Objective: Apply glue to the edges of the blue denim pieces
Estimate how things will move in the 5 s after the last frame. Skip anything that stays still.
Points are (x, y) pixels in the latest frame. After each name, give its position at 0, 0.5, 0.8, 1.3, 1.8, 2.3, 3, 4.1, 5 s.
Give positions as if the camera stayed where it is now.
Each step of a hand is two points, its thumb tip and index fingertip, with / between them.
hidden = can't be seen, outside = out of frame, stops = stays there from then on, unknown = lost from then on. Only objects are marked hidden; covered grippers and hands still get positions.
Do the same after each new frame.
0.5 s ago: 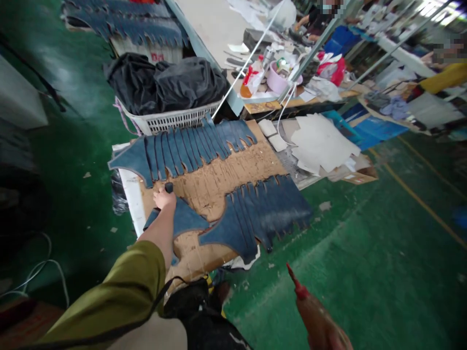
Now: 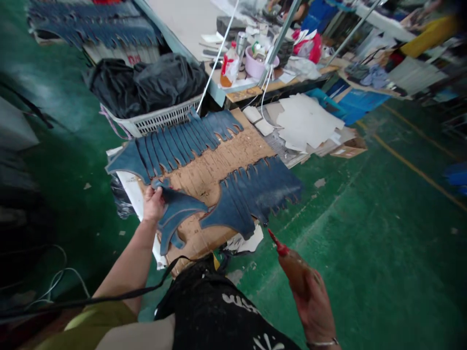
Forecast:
glue squeeze bottle with red nozzle: (295, 271) (346, 317) outside outside outside outside outside outside outside
blue denim piece: (175, 208) (195, 283) outside outside outside outside outside outside outside
left hand: (163, 188)/(164, 188) (235, 273)/(233, 264) outside/(312, 346) outside outside outside unknown
right hand: (308, 272)/(305, 270) (363, 331)/(351, 302) outside outside outside outside outside outside outside

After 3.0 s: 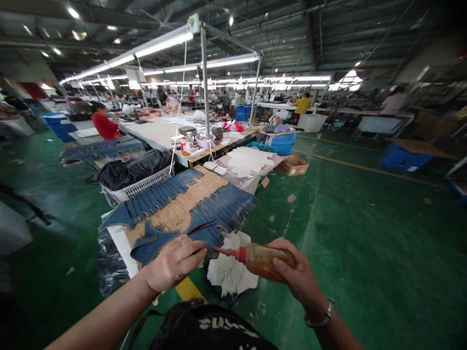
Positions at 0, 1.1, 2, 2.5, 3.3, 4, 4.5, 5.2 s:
glue squeeze bottle with red nozzle: (266, 262) (217, 240) (206, 244) (205, 248) (218, 249) (224, 243) (214, 241) (220, 222)
blue denim piece: (201, 237) (155, 218) (148, 219) (150, 219) (170, 212) (192, 222) (190, 224) (199, 234)
left hand: (196, 262)/(211, 256) (155, 234)/(166, 232) (147, 235)/(157, 234) (150, 236)/(161, 234) (170, 186)/(167, 188) (186, 207)/(183, 210) (202, 236)/(200, 229) (209, 223)/(216, 226)
right hand: (272, 260)/(268, 252) (222, 237)/(222, 234) (210, 240)/(212, 237) (211, 241)/(213, 238) (224, 240)/(214, 238) (236, 243)/(234, 230) (220, 235)/(224, 231) (227, 216)/(232, 210)

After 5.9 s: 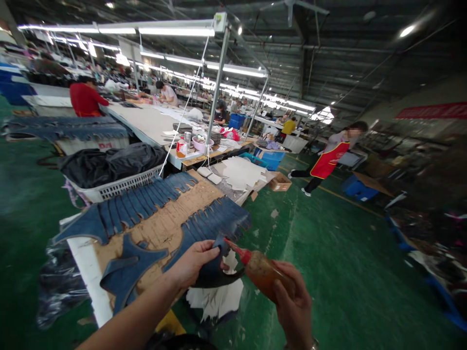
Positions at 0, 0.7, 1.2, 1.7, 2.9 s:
glue squeeze bottle with red nozzle: (266, 276) (265, 285) (258, 288) (259, 284) (257, 302)
blue denim piece: (209, 271) (202, 306) (199, 313) (201, 318) (206, 296)
left hand: (222, 250)/(225, 251) (217, 257)/(215, 263) (219, 264)/(217, 269) (215, 258)/(213, 266) (198, 259)/(212, 254)
right hand: (274, 279)/(276, 269) (270, 291)/(272, 281) (266, 297)/(269, 286) (268, 297)/(272, 287) (271, 303)/(264, 288)

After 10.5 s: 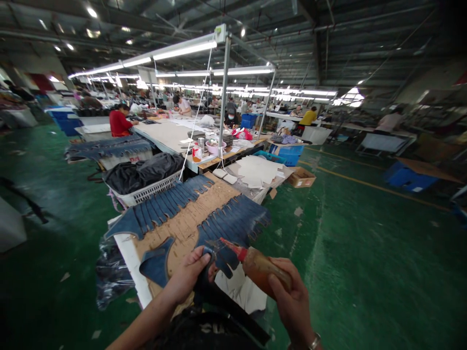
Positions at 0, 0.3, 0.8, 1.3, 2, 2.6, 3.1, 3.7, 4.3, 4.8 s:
glue squeeze bottle with red nozzle: (263, 271) (260, 280) (257, 278) (253, 271) (265, 269) (259, 271) (257, 274) (255, 267) (254, 268) (269, 266)
blue denim piece: (209, 289) (206, 291) (205, 288) (205, 282) (166, 250) (166, 247) (165, 246) (165, 244) (164, 246) (186, 238)
left hand: (214, 254)/(210, 264) (209, 251)/(204, 255) (211, 258)/(209, 263) (211, 263)/(209, 274) (197, 260)/(209, 259) (196, 261)/(210, 255) (194, 258)/(209, 251) (194, 256)/(208, 251) (193, 258)/(206, 252) (190, 213)/(195, 213)
right hand: (270, 276)/(271, 268) (268, 283)/(268, 274) (264, 280)/(265, 272) (261, 276)/(261, 268) (274, 268)/(271, 259) (268, 270)/(262, 263) (265, 270)/(261, 264) (262, 264)/(259, 257) (260, 267)/(257, 261) (275, 256)/(266, 250)

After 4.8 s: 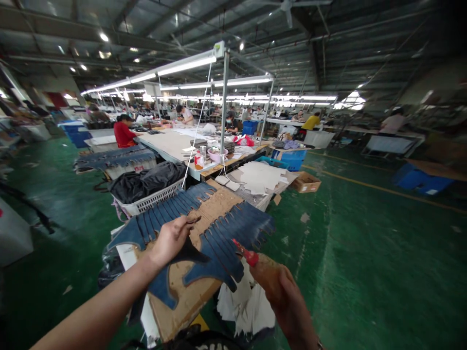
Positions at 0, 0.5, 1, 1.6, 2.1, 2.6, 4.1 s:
glue squeeze bottle with red nozzle: (271, 280) (260, 292) (271, 291) (255, 272) (252, 265) (263, 271) (260, 265)
blue denim piece: (185, 251) (239, 231) (266, 226) (233, 239) (227, 272) (219, 266) (216, 296)
left hand: (189, 224)/(195, 224) (239, 188)/(228, 189) (268, 183)/(263, 183) (234, 210)/(233, 210) (236, 265)/(235, 261) (226, 240)/(227, 249) (222, 251)/(221, 260)
right hand: (277, 270)/(268, 263) (279, 298)/(266, 268) (288, 294)/(278, 269) (264, 266)/(254, 247) (259, 259)/(253, 257) (270, 266)/(267, 259) (267, 271)/(267, 262)

